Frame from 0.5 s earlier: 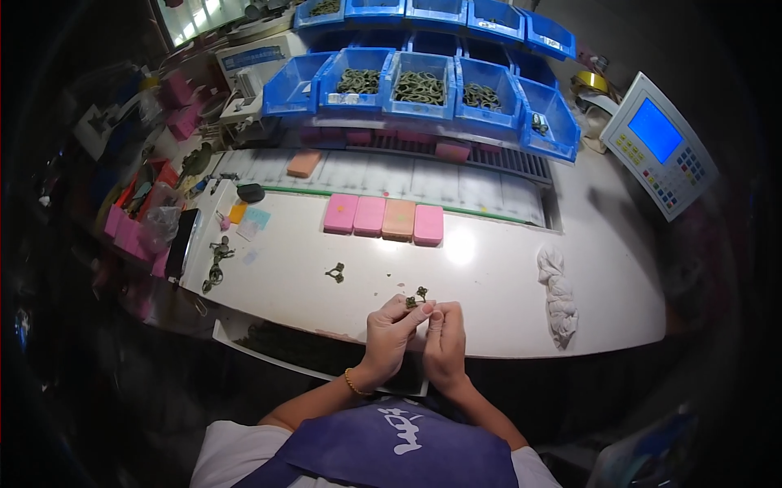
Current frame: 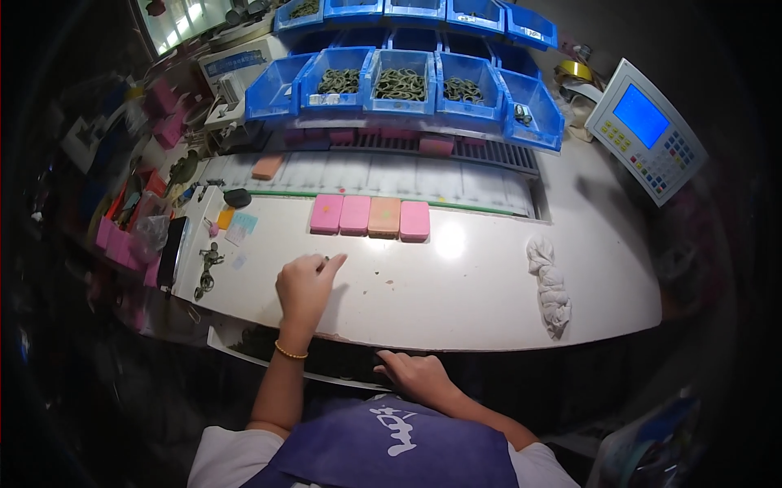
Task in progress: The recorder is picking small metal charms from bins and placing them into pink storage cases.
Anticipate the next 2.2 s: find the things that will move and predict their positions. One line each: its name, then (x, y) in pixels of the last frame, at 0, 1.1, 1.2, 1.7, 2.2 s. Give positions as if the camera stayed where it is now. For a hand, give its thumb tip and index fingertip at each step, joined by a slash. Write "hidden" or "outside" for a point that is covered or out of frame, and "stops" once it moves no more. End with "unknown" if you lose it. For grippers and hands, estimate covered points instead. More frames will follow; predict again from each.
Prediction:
pink storage case: (414, 221) (439, 301) (439, 303) (423, 297) (436, 294)
left hand: (339, 264)/(326, 272) (441, 324)/(442, 286) (441, 324)/(442, 288) (407, 310)/(403, 279) (447, 312)/(439, 286)
right hand: (379, 371)/(386, 356) (446, 308)/(435, 288) (450, 307)/(434, 288) (453, 294)/(458, 268) (444, 302)/(446, 289)

